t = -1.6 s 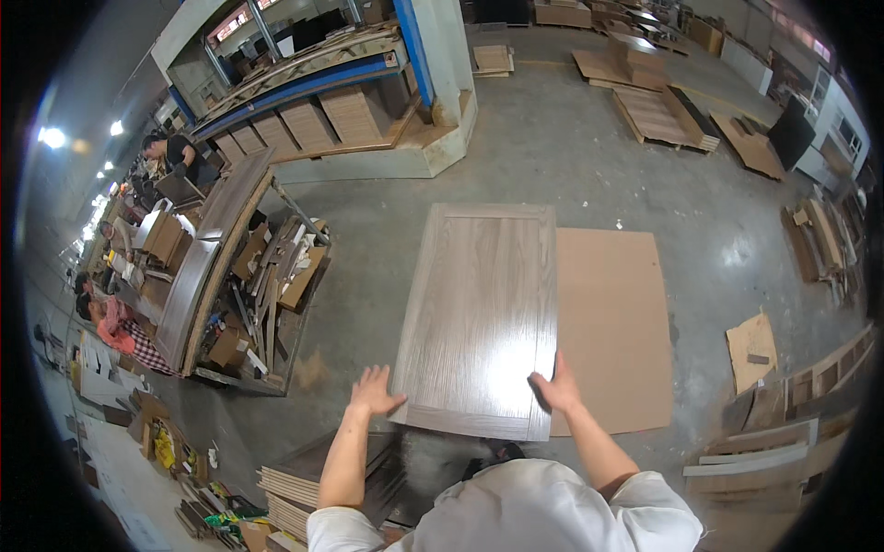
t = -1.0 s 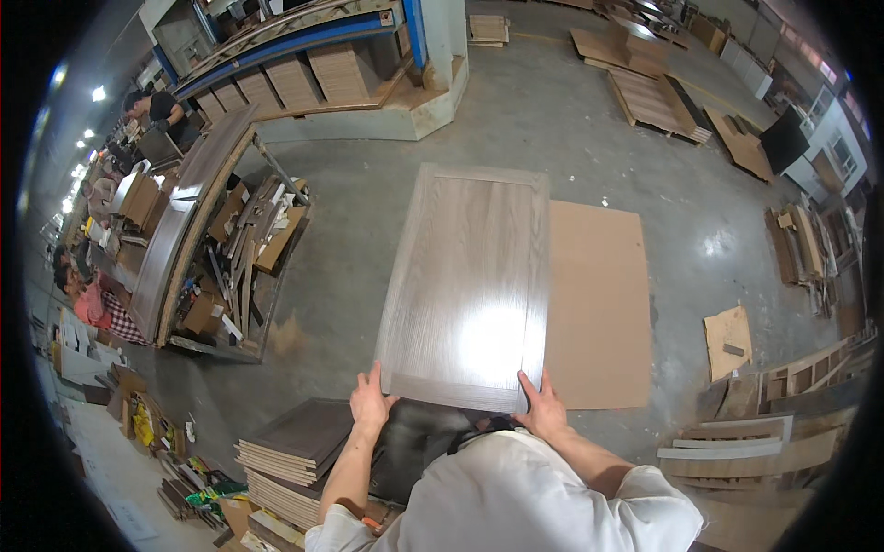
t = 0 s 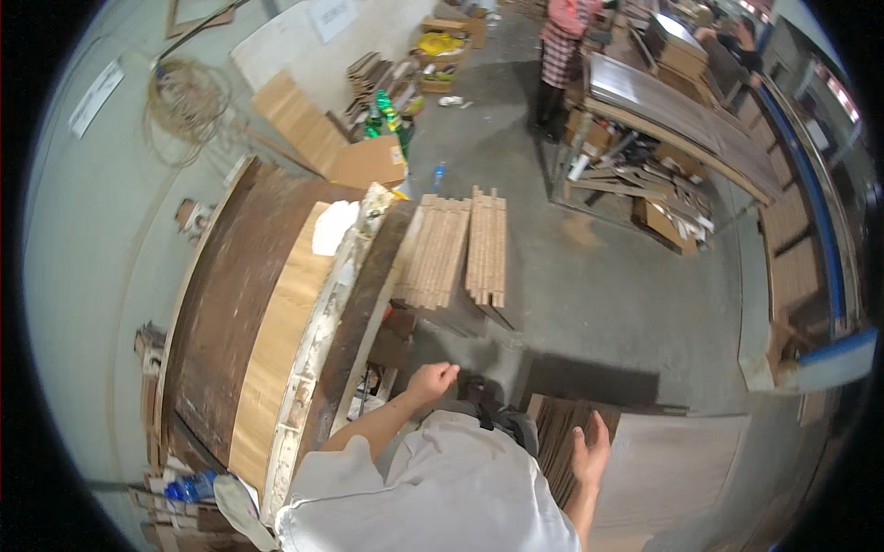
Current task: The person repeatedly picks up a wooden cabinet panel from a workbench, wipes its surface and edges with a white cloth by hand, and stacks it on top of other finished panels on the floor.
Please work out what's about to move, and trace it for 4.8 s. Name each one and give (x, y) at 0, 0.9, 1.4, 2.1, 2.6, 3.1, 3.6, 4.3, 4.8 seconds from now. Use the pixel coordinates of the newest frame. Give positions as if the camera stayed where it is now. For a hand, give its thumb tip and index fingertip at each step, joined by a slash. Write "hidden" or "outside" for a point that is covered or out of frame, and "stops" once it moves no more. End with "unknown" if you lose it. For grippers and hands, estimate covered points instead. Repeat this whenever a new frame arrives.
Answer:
grey wood-grain cabinet panel: (670, 472) (670, 472) (670, 472) (670, 472) (677, 472) (689, 469) (691, 470) (689, 481) (667, 477)
white cloth: (333, 226) (339, 226) (557, 432) (601, 529) (618, 540) (644, 522) (645, 521) (614, 509) (574, 461)
left hand: (456, 370)/(452, 379) (373, 222)/(368, 221) (584, 419)/(588, 415) (607, 518)/(604, 515) (688, 435)/(704, 420) (690, 433)/(703, 419) (689, 432)/(702, 419) (651, 439)/(675, 421) (562, 477)/(569, 465)
right hand: (580, 430)/(598, 414) (514, 393)/(525, 385) (562, 440)/(554, 441) (609, 544)/(613, 537) (643, 518)/(643, 519) (664, 519)/(660, 522) (667, 519)/(664, 522) (638, 501)/(633, 502) (605, 450)/(606, 446)

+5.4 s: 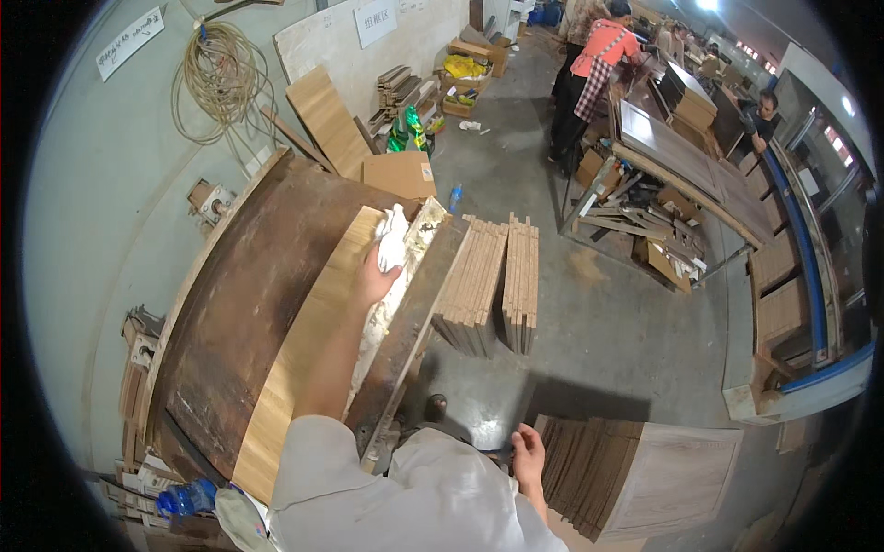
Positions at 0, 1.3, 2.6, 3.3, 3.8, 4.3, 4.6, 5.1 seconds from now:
white cloth: (392, 239) (367, 227) stops
grey wood-grain cabinet panel: hidden (552, 273) (365, 182) (248, 341) (239, 331) stops
left hand: (399, 264)/(385, 245) (370, 318)/(360, 304) (238, 332)/(265, 307) (224, 460)/(234, 458) (235, 434)/(216, 434) (215, 409)/(202, 412) stops
right hand: (515, 435)/(520, 427) (553, 298)/(552, 302) (601, 248)/(602, 235) (307, 261)/(306, 250) (303, 269)/(300, 252) (290, 256)/(290, 237) stops

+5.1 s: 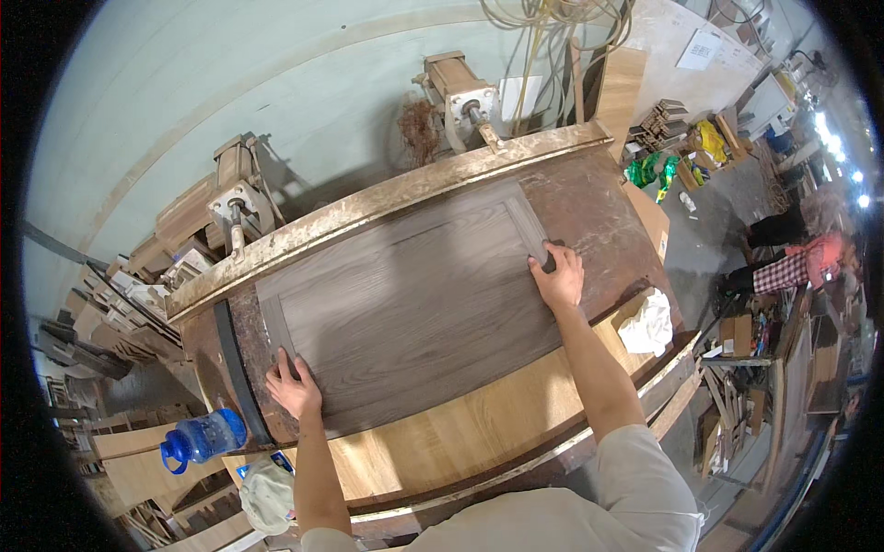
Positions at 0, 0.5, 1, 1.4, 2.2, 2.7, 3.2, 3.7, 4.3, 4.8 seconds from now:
grey wood-grain cabinet panel: (410, 306) (407, 310) (408, 313) (391, 319) (536, 512) outside outside outside outside outside
left hand: (298, 359)/(280, 349) (299, 359)/(281, 350) (304, 354)/(281, 342) (256, 367)/(256, 361) (317, 433)/(325, 421) (572, 468)/(573, 459) (620, 534)/(616, 529) outside (576, 526)/(569, 521) (588, 407)/(589, 384)
right hand: (534, 261)/(548, 243) (536, 260)/(550, 242) (534, 254)/(556, 234) (554, 242)/(570, 226) (649, 499)/(640, 472) outside outside outside outside (623, 531)/(633, 526)

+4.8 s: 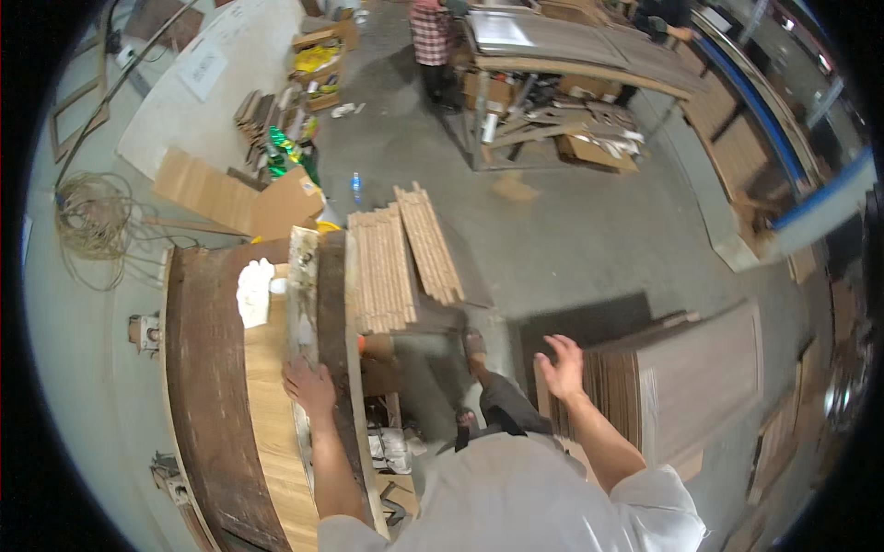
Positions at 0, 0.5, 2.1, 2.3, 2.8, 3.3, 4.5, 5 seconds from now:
grey wood-grain cabinet panel: hidden (443, 246) (204, 390) (236, 460) (248, 445) (224, 428) stops
left hand: (317, 366)/(293, 359) (343, 381)/(306, 369) (232, 496)/(227, 466) outside/(265, 551) (305, 547)/(304, 544) (275, 513)/(273, 521) (250, 509)/(248, 515) (251, 509)/(248, 516)
right hand: (542, 357)/(550, 337) (454, 257)/(456, 262) (461, 277)/(466, 220) (323, 311)/(311, 277) (244, 341)/(241, 328) (234, 346)/(224, 331) (219, 348)/(212, 334) (220, 349)/(212, 335)

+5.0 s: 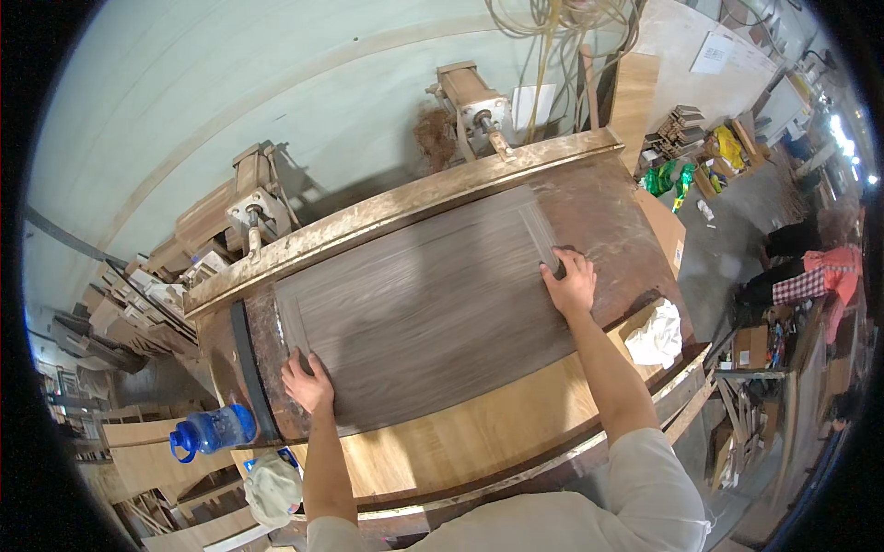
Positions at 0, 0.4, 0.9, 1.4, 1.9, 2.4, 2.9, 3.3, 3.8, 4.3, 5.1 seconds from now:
grey wood-grain cabinet panel: (425, 310) (419, 311) (419, 314) (440, 368) (499, 461) (581, 543) outside outside outside stops
left hand: (312, 355)/(294, 348) (311, 356)/(294, 350) (297, 346)/(291, 345) (278, 422)/(288, 419) (319, 420)/(325, 415) (518, 438)/(520, 428) (643, 529)/(636, 517) outside outside (586, 510)/(588, 502) (612, 409)/(631, 375)
right hand: (546, 267)/(559, 249) (544, 267)/(558, 245) (547, 255)/(572, 238) (660, 311)/(645, 291) (648, 472)/(633, 449) outside outside outside outside outside outside

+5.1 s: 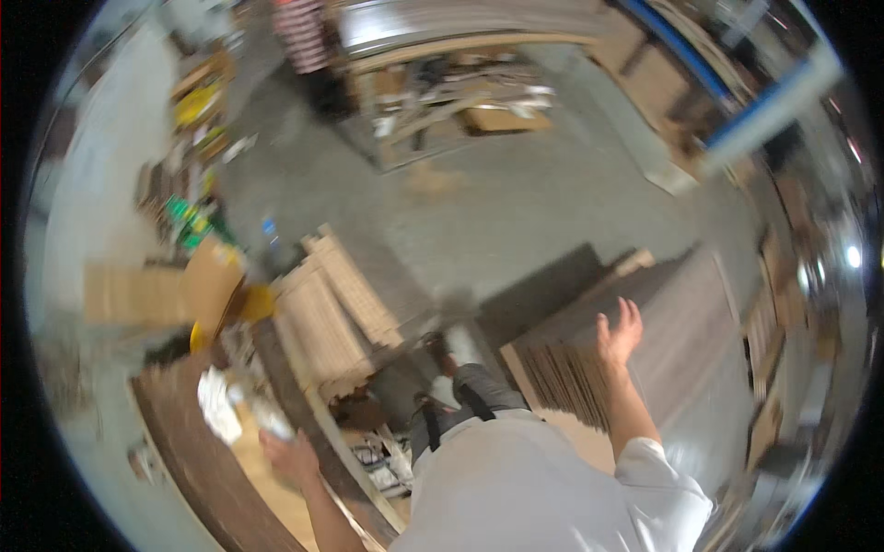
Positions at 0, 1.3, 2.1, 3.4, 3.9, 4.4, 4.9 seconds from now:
grey wood-grain cabinet panel: hidden hidden (375, 258) (178, 352) outside (268, 532) (261, 530)
left hand: (298, 433)/(258, 430) (302, 426)/(261, 420) (315, 445)/(270, 445) (266, 533)/(257, 493) outside outside outside
right hand: (603, 317)/(622, 299) (515, 404)/(517, 400) (387, 278)/(392, 275) (517, 319)/(506, 269) (275, 442)/(258, 423) (222, 453)/(214, 440) (229, 457)/(215, 448)

